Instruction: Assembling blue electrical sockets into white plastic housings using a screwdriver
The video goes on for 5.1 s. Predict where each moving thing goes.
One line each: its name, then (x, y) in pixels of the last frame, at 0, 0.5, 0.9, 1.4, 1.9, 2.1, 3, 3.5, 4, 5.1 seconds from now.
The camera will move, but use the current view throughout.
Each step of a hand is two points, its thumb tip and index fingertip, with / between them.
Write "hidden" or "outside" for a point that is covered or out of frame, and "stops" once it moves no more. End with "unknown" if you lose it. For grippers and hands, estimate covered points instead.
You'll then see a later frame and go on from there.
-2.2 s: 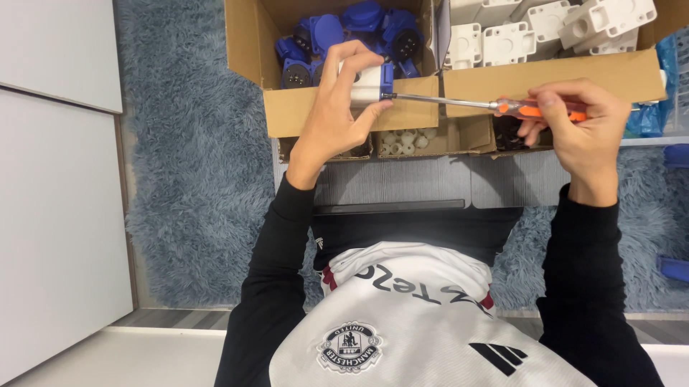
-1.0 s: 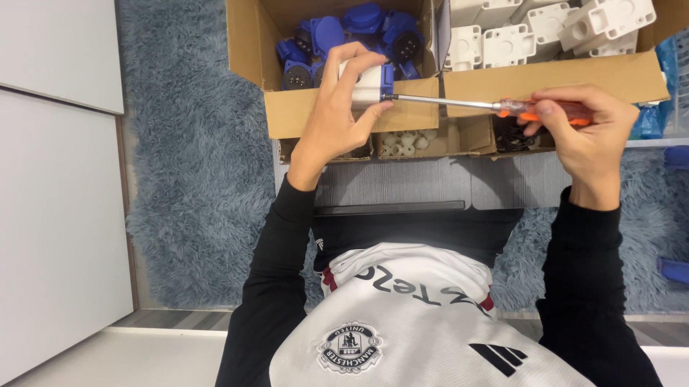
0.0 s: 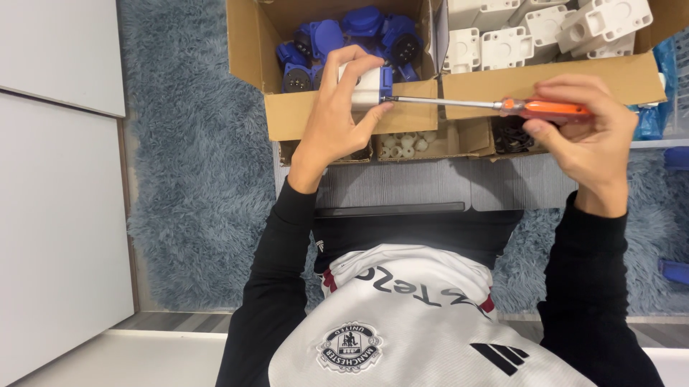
white plastic housing with blue socket: (367, 86) (367, 85) (366, 86) (366, 85) (366, 85) (366, 85) (337, 138) (291, 145) (289, 137) (366, 84)
orange-handled screwdriver: (509, 105) (511, 108) (510, 110) (509, 110) (508, 110) (510, 109) (496, 151) (485, 157) (509, 154) (517, 115)
left hand: (389, 102)/(381, 63) (384, 103)/(377, 62) (381, 103)/(375, 62) (379, 103)/(373, 60) (380, 103)/(372, 61) (381, 102)/(372, 62) (361, 148)/(339, 115) (323, 149)/(300, 127) (328, 152)/(296, 118) (395, 108)/(387, 71)
right hand: (529, 122)/(540, 92) (532, 119)/(547, 98) (539, 106)/(544, 99) (543, 103)/(544, 98) (543, 103)/(539, 98) (534, 115)/(543, 102) (522, 163)/(532, 156) (511, 169)/(522, 162) (537, 169)/(549, 159) (566, 122)/(576, 110)

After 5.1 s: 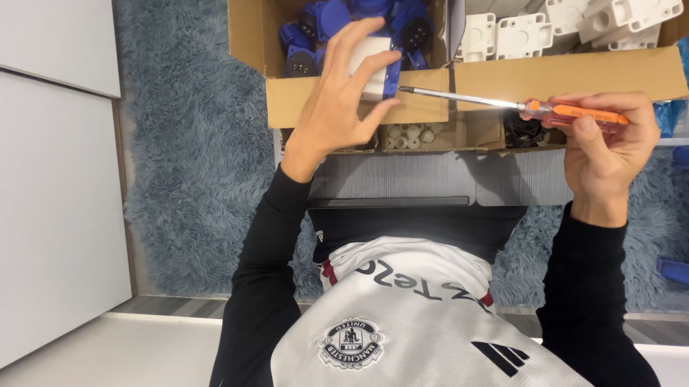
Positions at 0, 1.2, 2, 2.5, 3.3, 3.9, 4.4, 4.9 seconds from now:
white plastic housing with blue socket: (374, 69) (374, 74) (377, 87) (377, 92) (378, 80) stops
orange-handled screwdriver: (530, 108) (514, 106) (518, 120) (520, 122) (521, 111) (515, 108) (515, 110) (518, 113)
left hand: (403, 96)/(397, 56) (398, 103)/(399, 67) (403, 115)/(405, 82) (403, 120)/(402, 89) (404, 108)/(403, 73) (397, 101)/(398, 67) (398, 101)/(396, 66) (401, 102)/(408, 59)
right hand: (580, 116)/(592, 104) (540, 106)/(544, 100) (564, 116)/(550, 111) (546, 137)/(563, 120) (545, 127)/(565, 108) (544, 120)/(559, 102) (548, 114)/(553, 104) (558, 106)/(556, 104)

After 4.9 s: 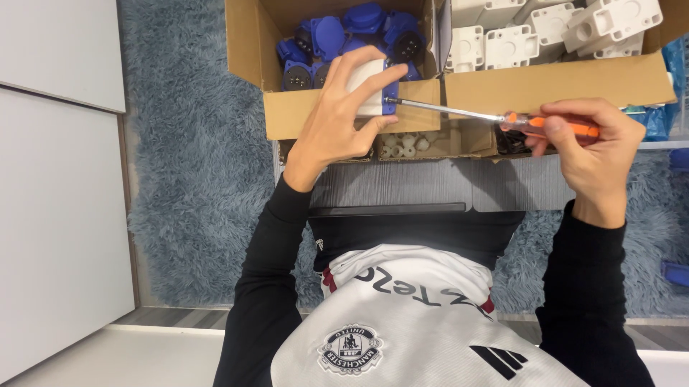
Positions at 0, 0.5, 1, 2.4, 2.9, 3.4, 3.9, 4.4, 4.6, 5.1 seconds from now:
white plastic housing with blue socket: (371, 88) (372, 87) (372, 86) (372, 88) (359, 101) (290, 139) (278, 131) (347, 87) (367, 73) (372, 73)
orange-handled screwdriver: (510, 120) (511, 117) (516, 110) (517, 111) (518, 118) (491, 143) (511, 138) (529, 125) (533, 116) (531, 116)
left hand: (395, 112)/(400, 71) (396, 111)/(399, 76) (395, 111)/(398, 75) (387, 101)/(398, 77) (381, 107)/(388, 89) (319, 139)/(321, 127) (320, 141)/(306, 117) (366, 100)/(362, 52) (384, 92)/(378, 48) (390, 96)/(387, 76)
right hand: (548, 113)/(547, 111) (553, 108)/(549, 104) (553, 109)/(554, 99) (547, 116)/(554, 101) (555, 133)/(564, 119) (527, 155)/(534, 141) (548, 154)/(553, 140) (562, 149)/(572, 130) (575, 136)/(577, 121) (582, 126)/(586, 115)

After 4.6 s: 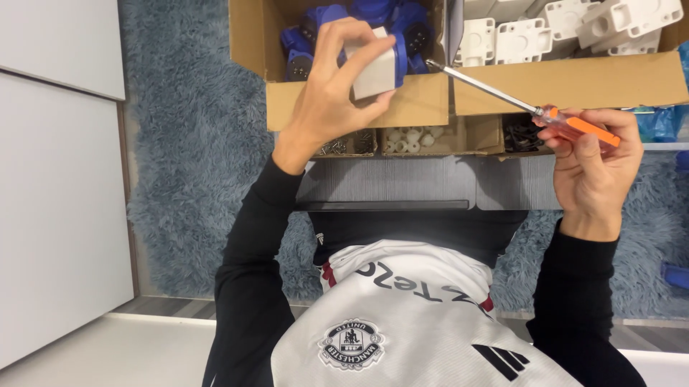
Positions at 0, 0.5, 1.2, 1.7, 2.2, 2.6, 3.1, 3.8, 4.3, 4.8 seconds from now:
orange-handled screwdriver: (543, 113) (541, 113) (525, 104) (521, 103) (520, 105) (520, 105) (520, 107) (521, 106) (522, 103) (526, 98)
left hand: (391, 84)/(387, 37) (397, 89)/(395, 67) (396, 88)/(407, 70) (394, 88)/(409, 69) (394, 89)/(409, 69) (394, 89)/(410, 70) (393, 91)/(409, 71) stops
right hand: (586, 135)/(588, 119) (594, 124)/(598, 113) (576, 111)/(580, 102) (563, 108)/(563, 101) (546, 127)/(569, 100) (551, 108)/(564, 98) (563, 96)/(556, 98) (558, 99)/(560, 92) (562, 102)/(562, 87) (544, 115)/(570, 84)

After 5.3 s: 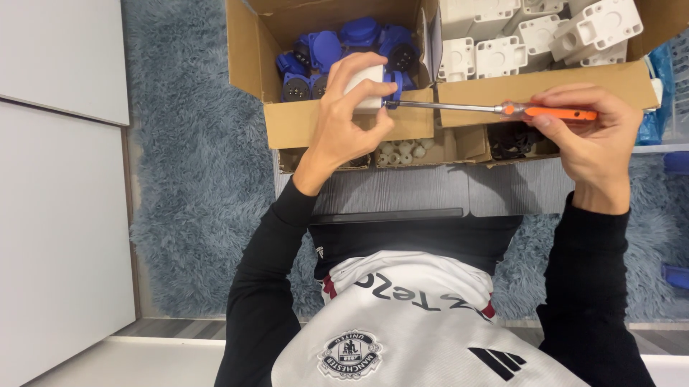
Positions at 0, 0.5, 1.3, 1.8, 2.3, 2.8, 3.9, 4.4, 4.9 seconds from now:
white plastic housing with blue socket: (371, 88) (371, 89) (371, 89) (372, 89) (371, 90) (371, 90) (362, 114) (297, 141) (304, 126)
orange-handled screwdriver: (508, 110) (505, 112) (510, 108) (510, 108) (510, 110) (509, 112) (521, 127) (520, 140) (532, 136)
left hand: (382, 109)/(393, 95) (381, 108)/(392, 95) (382, 108)/(392, 95) (383, 109)/(392, 96) (384, 107)/(392, 96) (382, 108)/(392, 95) (387, 119)/(384, 116) (320, 141)/(319, 148) (340, 137)/(326, 109)
right hand: (533, 115)/(545, 101) (541, 102)/(544, 98) (534, 118)/(552, 92) (535, 115)/(553, 96) (537, 114)/(549, 99) (548, 102)/(540, 98) (552, 137)/(565, 131) (550, 151)/(563, 147) (564, 154)/(577, 143)

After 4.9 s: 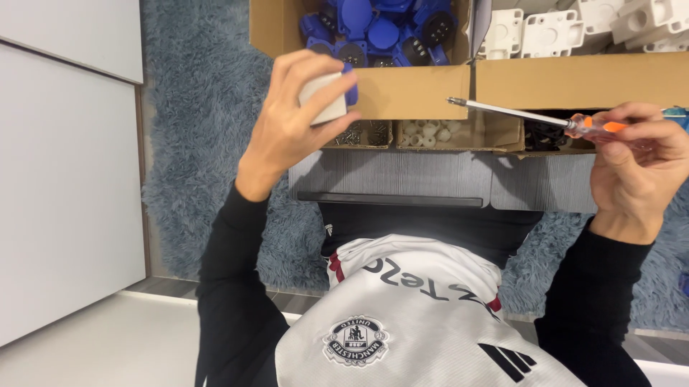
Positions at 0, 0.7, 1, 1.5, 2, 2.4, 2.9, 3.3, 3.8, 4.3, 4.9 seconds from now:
white plastic housing with blue socket: (326, 95) (389, 69) (391, 68) (393, 71) (395, 72) (394, 71) (396, 79) (398, 85) (400, 86) (401, 88) (406, 86)
orange-handled screwdriver: (573, 126) (557, 112) (548, 108) (539, 103) (533, 104) (531, 105) (536, 116) (540, 127) (546, 124) stops
left hand: (363, 110)/(353, 77) (413, 95)/(399, 73) (410, 94)/(405, 74) (410, 91)/(410, 75) (412, 92)/(415, 73) (411, 92)/(416, 74) (414, 98)/(420, 83) (417, 102)/(423, 93) (414, 103)/(430, 90) (415, 107)/(432, 94) (421, 104)/(437, 90)
right hand: (607, 149)/(623, 137) (614, 119)/(625, 110) (600, 117)/(613, 105) (588, 108)/(597, 99) (572, 110)/(576, 99) (555, 126)/(577, 112) (564, 128)/(582, 109) (594, 116)/(579, 116) (583, 138)/(586, 114) (578, 147)/(598, 123) (574, 142)/(595, 121)

